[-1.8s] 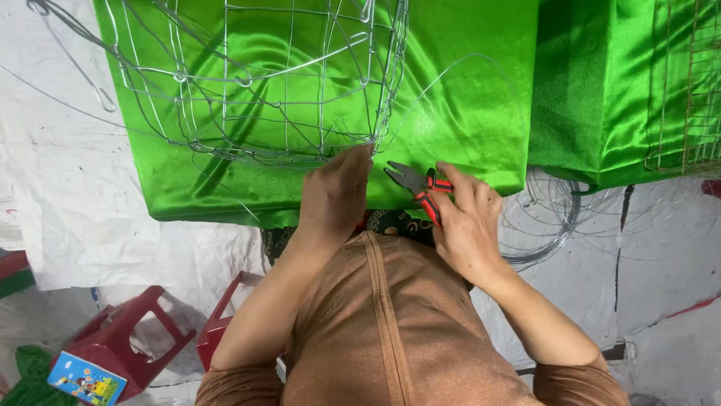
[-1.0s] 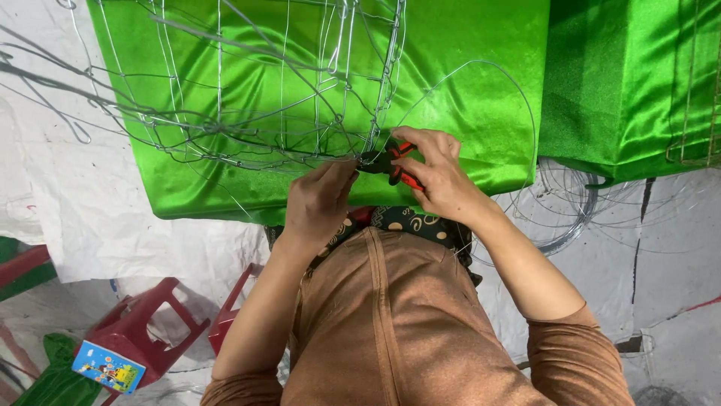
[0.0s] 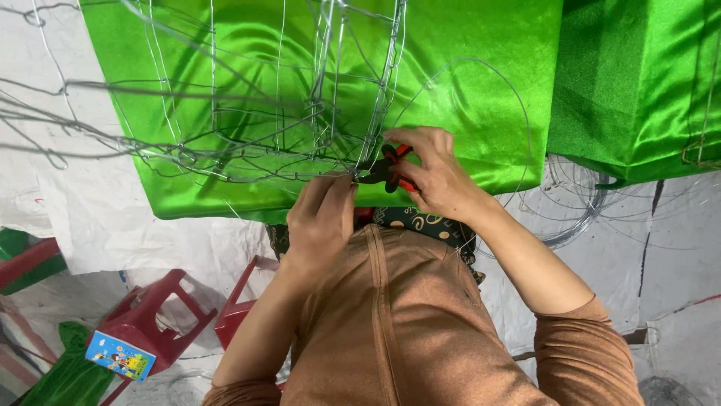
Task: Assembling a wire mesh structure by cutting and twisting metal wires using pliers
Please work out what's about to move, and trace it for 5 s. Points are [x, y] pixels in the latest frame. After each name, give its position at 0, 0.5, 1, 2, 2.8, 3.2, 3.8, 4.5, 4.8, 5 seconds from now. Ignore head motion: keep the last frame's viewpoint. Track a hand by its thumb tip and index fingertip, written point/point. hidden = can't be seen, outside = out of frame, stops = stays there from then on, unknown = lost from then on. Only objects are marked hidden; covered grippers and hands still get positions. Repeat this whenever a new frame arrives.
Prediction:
red and black pliers: [391, 170] [389, 171] [389, 172] [389, 179] [389, 180] [391, 180] [402, 180] [510, 64] [495, 56] [500, 78]
long thin binding wire: [518, 95] [518, 95] [518, 95] [518, 95] [518, 95] [518, 95] [518, 95] [518, 95] [518, 95] [484, 171]
left hand: [352, 186]/[353, 176] [350, 182]/[352, 178] [349, 182]/[353, 176] [339, 191]/[348, 193] [344, 193]/[348, 195] [344, 194]/[349, 195] [337, 183]/[342, 173] [340, 180]/[323, 178] [305, 179]/[316, 178] [300, 184]/[317, 170]
right hand: [393, 175]/[396, 176] [397, 184]/[396, 180] [393, 178]/[394, 179] [396, 188]/[399, 192] [391, 186]/[397, 193] [391, 185]/[401, 189] [422, 200]/[410, 185] [496, 104]/[518, 81] [494, 85]/[519, 46] [384, 145]/[400, 113]

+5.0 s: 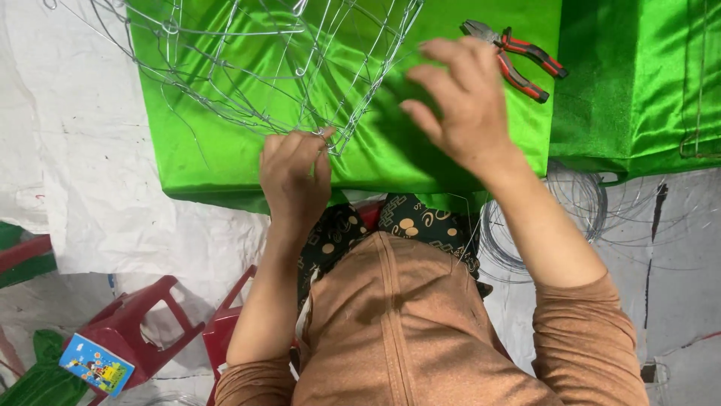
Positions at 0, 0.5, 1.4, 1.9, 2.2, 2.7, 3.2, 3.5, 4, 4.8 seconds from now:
silver wire mesh basket: [273, 62] [256, 67] [265, 56] [266, 56] [261, 64] [271, 56] [298, 43] [290, 29] [275, 16] [275, 16]
long thin binding wire: [491, 126] [460, 205] [505, 122] [500, 117] [500, 115] [467, 203] [466, 58] [552, 180] [474, 110] [391, 189]
left hand: [315, 148]/[333, 134] [353, 152]/[344, 147] [356, 146]/[345, 155] [339, 151]/[338, 151] [319, 156]/[335, 150] [342, 149]/[337, 148] [330, 140]/[327, 143] [314, 129]/[309, 133] [296, 151]/[291, 152] [277, 169]/[303, 169]
right hand: [400, 101]/[416, 72] [378, 93]/[391, 81] [355, 136]/[395, 132] [357, 127]/[349, 115] [365, 120]/[354, 111] [399, 101]/[375, 94] [475, 74]/[468, 41] [501, 86]/[437, 90] [573, 119]/[553, 106] [489, 138]/[478, 142]

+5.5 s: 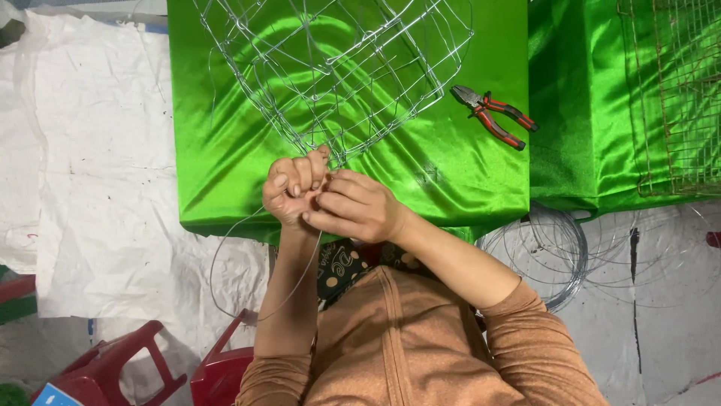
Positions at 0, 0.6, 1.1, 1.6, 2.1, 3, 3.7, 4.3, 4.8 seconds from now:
silver wire mesh basket: [336, 62] [340, 56] [343, 62] [354, 65] [355, 67] [359, 72] [370, 69] [398, 80] [374, 73]
long thin binding wire: [214, 265] [220, 230] [207, 231] [278, 217] [223, 226] [228, 237] [229, 208] [299, 233] [312, 244]
left hand: [283, 180]/[295, 198] [323, 174]/[319, 163] [332, 156]/[311, 169] [344, 152]/[323, 164] [318, 142]/[310, 148] [338, 152]/[319, 147] [324, 141]/[327, 138] [340, 156]/[350, 138] [332, 175]/[336, 147]
right hand: [315, 212]/[303, 217] [324, 197]/[305, 200] [344, 146]/[344, 121] [352, 155]/[371, 162] [352, 150]/[333, 136] [357, 152]/[349, 154] [351, 147]/[343, 136] [381, 173]/[386, 179] [385, 148]/[387, 152]

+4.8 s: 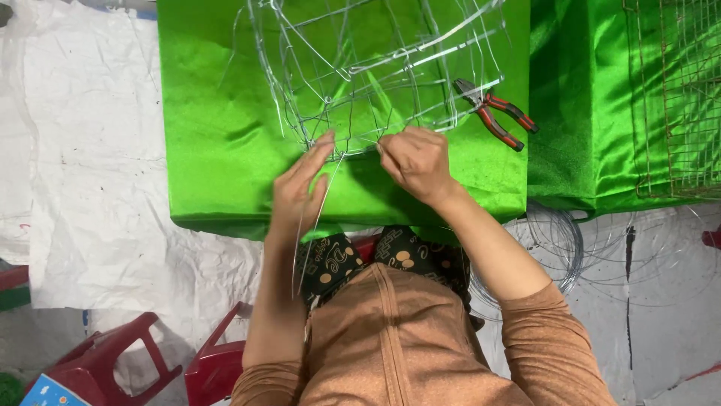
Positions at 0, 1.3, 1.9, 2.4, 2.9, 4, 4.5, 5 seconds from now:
silver wire mesh basket: [372, 70] [315, 58] [325, 53] [289, 55] [287, 53] [296, 49] [303, 60] [313, 62]
long thin binding wire: [306, 242] [433, 116] [436, 91] [418, 64] [393, 60] [371, 88] [419, 109] [455, 123]
left hand: [327, 173]/[332, 145] [322, 113]/[304, 119] [337, 108]/[331, 106] [334, 96]/[335, 105] [335, 88]/[336, 111] [308, 149]/[300, 127] [305, 153]/[337, 151] [310, 142]/[305, 169]
right hand: [382, 146]/[385, 150] [521, 117]/[530, 142] [340, 157]/[348, 130] [343, 147]/[340, 126] [365, 153]/[345, 131] [348, 113]/[349, 120] [347, 121]/[353, 123] [427, 102]/[422, 111]

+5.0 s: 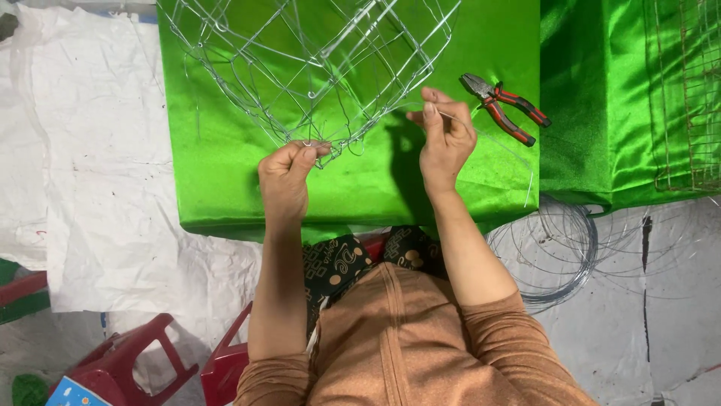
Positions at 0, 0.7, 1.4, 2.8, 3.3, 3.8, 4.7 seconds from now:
silver wire mesh basket: [313, 65] [335, 69] [331, 69] [336, 67] [332, 71] [330, 70] [327, 61]
long thin binding wire: [462, 122] [474, 144] [427, 108] [440, 191] [456, 205] [475, 193] [564, 124]
left hand: [313, 147]/[310, 175] [294, 138]/[304, 157] [299, 163]/[317, 157] [319, 137]/[307, 126] [307, 131]/[292, 123] [298, 138]/[278, 121] [317, 120]/[311, 116]
right hand: [432, 102]/[427, 111] [409, 141]/[406, 159] [338, 140]/[331, 130] [342, 157]/[333, 133] [365, 148]/[384, 143] [380, 140]/[406, 153] [469, 75]/[502, 77]

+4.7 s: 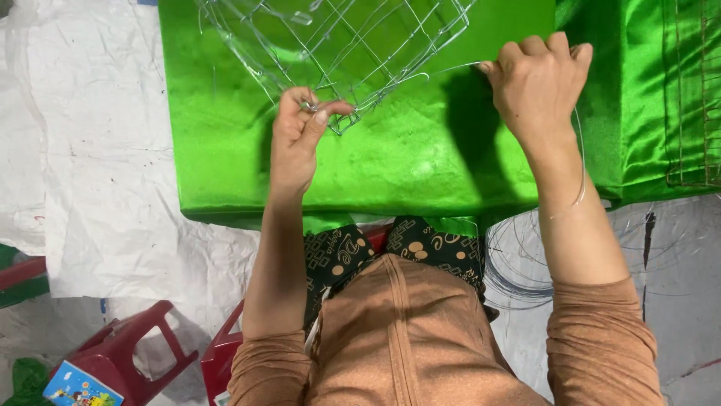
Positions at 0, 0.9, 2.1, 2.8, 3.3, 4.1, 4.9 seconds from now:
silver wire mesh basket: [336, 47] [351, 63] [345, 66] [347, 62] [340, 70] stops
long thin binding wire: [577, 118] [538, 127] [549, 120] [559, 121] [566, 71] [566, 71] [479, 120]
left hand: [324, 110]/[318, 105] [328, 134]/[321, 125] [325, 125]/[322, 98] [322, 126]/[323, 124] [319, 131]/[324, 133] [325, 137]/[316, 136] [328, 137]/[314, 144]
right hand: [480, 66]/[515, 69] [394, 112]/[414, 123] [400, 103]/[384, 102] [400, 103]/[369, 102] [367, 155]/[356, 149] [336, 130]/[329, 117] [373, 122]/[388, 112]

